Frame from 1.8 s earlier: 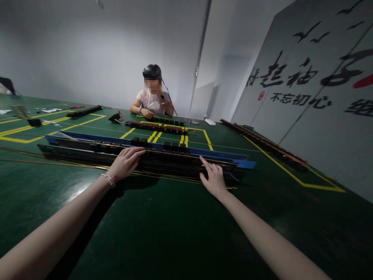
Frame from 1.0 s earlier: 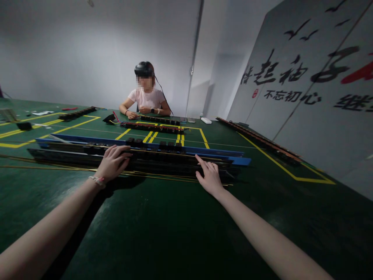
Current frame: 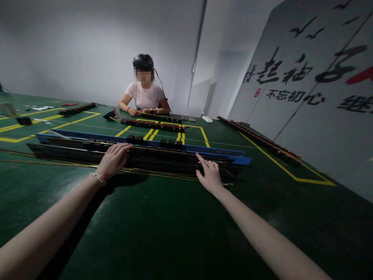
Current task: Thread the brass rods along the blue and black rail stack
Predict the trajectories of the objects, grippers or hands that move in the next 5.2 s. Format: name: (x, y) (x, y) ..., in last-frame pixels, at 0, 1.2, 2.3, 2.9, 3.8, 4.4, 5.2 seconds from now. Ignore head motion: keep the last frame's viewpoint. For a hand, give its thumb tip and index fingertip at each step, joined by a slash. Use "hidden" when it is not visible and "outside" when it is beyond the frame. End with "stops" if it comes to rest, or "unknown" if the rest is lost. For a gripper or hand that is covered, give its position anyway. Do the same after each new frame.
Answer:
thin brass rod: (135, 170) (135, 170) (135, 170) (138, 172) (138, 163) (141, 161) (146, 155)
left hand: (124, 154)/(130, 147) (132, 157)/(140, 148) (131, 158)/(138, 151) (136, 163)/(139, 152) (108, 148)/(105, 142) (64, 148)/(30, 153) (79, 145)/(55, 143)
right hand: (198, 169)/(196, 153) (195, 171)/(189, 162) (189, 177)/(188, 178) (191, 174)/(187, 173) (195, 170)/(191, 169) (244, 164)/(242, 162) (232, 162)/(231, 155)

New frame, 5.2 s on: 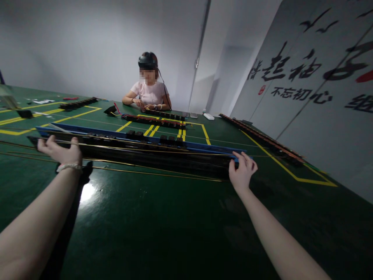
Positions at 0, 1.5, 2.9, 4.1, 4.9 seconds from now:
thin brass rod: (146, 151) (154, 145) stops
left hand: (80, 139)/(56, 136) (185, 160)/(188, 147) (182, 159)/(186, 147) (183, 159)/(186, 148) (172, 154)/(177, 147)
right hand: (232, 160)/(232, 153) (229, 160)/(231, 152) (229, 160)/(229, 153) (230, 161)/(229, 155) (222, 162)/(220, 154)

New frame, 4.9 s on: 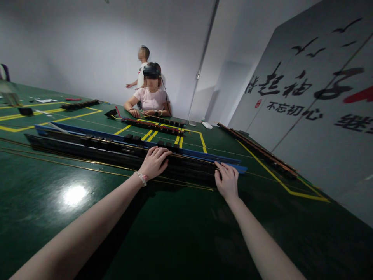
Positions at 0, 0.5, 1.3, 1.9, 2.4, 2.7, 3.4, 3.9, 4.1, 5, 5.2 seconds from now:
thin brass rod: (149, 149) (148, 148) (148, 149) (151, 149) (153, 149) (154, 149) (156, 149) stops
left hand: (167, 160)/(173, 153) (164, 159)/(171, 152) (156, 156)/(162, 150) (144, 155)/(150, 148) (143, 157)/(151, 148) (139, 154)/(146, 147) (132, 152)/(138, 145) (116, 146)/(121, 142) (111, 145)/(115, 141) (112, 142)/(110, 140) (112, 143)/(111, 140)
right hand: (216, 170)/(214, 162) (213, 171)/(213, 161) (221, 168)/(220, 162) (211, 171)/(211, 159) (207, 172)/(206, 159) (217, 168)/(216, 162) (210, 170)/(208, 160) (215, 168)/(213, 162) (211, 170)/(208, 161) (216, 168)/(216, 163) (216, 168)/(215, 162)

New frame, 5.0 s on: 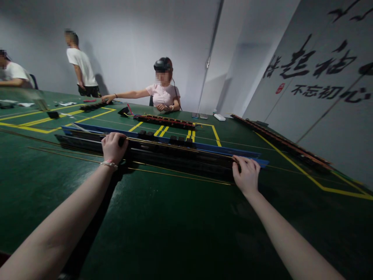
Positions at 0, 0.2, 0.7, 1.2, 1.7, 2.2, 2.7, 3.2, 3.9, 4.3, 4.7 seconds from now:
left hand: (127, 140)/(126, 138) (128, 140)/(126, 137) (127, 139)/(127, 138) (119, 139)/(122, 136) (116, 138)/(118, 136) (113, 138)/(116, 136) (113, 138)/(116, 135) (109, 136)/(111, 133) stops
right hand: (234, 163)/(233, 157) (234, 163)/(232, 156) (232, 163)/(232, 155) (229, 165)/(229, 154) (234, 162)/(232, 157) (235, 162)/(234, 157) (232, 163)/(232, 156) (226, 165)/(224, 155) (232, 162)/(232, 155) stops

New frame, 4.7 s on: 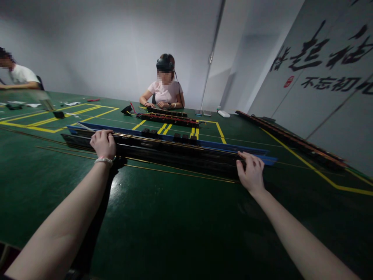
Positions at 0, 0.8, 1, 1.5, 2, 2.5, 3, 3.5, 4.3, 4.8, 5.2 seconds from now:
thin brass rod: (176, 143) (173, 142) (171, 143) (172, 143) (170, 144) (170, 142) (169, 143) (167, 143) stops
left hand: (111, 135)/(112, 132) (111, 135)/(112, 133) (110, 135)/(109, 128) (109, 135)/(110, 130) (145, 151)/(150, 137) (134, 145)/(138, 136) (133, 147)/(139, 135) (129, 143)/(131, 135) (134, 147)/(138, 136) stops
right hand: (238, 161)/(237, 153) (237, 161)/(237, 151) (234, 162)/(233, 151) (237, 161)/(236, 153) (230, 164)/(228, 152) (227, 165)/(224, 152) (227, 166)/(224, 154) (225, 167)/(222, 158) (226, 166)/(225, 152) stops

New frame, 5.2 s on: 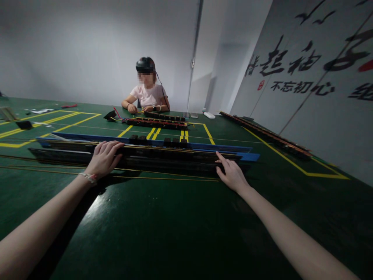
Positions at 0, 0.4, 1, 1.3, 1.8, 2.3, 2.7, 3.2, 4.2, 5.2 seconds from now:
thin brass rod: (117, 170) (117, 170) (117, 170) (117, 170) (117, 170) (117, 170) (117, 170) (117, 170) (141, 147) (130, 161)
left hand: (120, 155)/(124, 144) (118, 155)/(120, 143) (118, 154)/(120, 144) (119, 155)/(121, 142) (121, 156)/(123, 144) (114, 152)/(114, 144) (113, 152)/(115, 143) (113, 152)/(114, 144) (115, 163)/(114, 143) (129, 167)/(134, 161)
right hand: (218, 167)/(217, 150) (218, 167)/(216, 150) (218, 167)/(216, 151) (217, 167)/(214, 154) (217, 167)/(213, 162) (217, 167)/(213, 161) (216, 172)/(208, 165) (202, 180)/(207, 180) (209, 169)/(214, 174) (201, 179)/(205, 180)

